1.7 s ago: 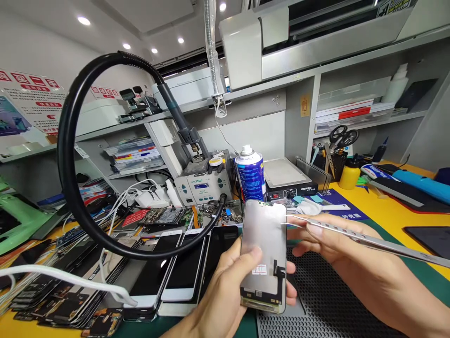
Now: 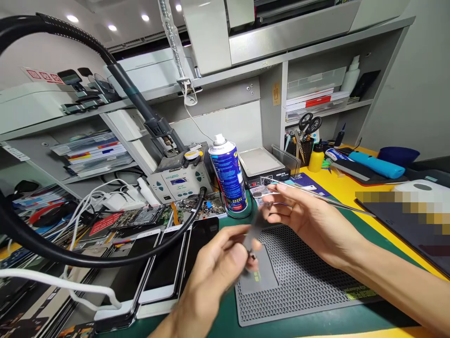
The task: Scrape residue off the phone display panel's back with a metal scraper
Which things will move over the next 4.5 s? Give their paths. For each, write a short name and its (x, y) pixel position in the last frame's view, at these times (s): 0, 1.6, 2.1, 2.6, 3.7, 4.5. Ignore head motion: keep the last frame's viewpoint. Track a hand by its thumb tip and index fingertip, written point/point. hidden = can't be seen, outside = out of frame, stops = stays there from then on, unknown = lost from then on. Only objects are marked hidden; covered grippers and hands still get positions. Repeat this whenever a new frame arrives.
phone display panel with silver back: (252, 237) (225, 241) stops
metal scraper with perforated handle: (318, 196) (296, 238) (292, 250) (288, 261) stops
right hand: (278, 184)/(269, 190) (266, 244)/(270, 254) unknown

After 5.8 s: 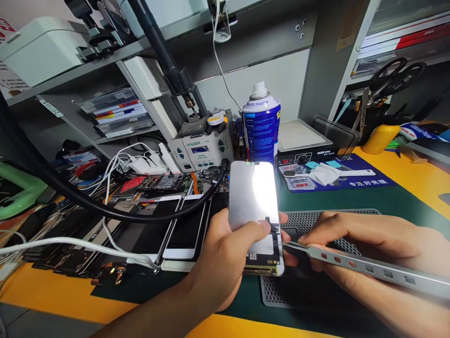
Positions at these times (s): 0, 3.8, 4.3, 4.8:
phone display panel with silver back: (255, 218) (251, 214) (250, 213) (245, 208)
metal scraper with perforated handle: (366, 267) hidden hidden (347, 252)
left hand: (273, 220)/(284, 218) (271, 217)/(277, 212) (269, 216)/(277, 213) (262, 211)/(274, 209)

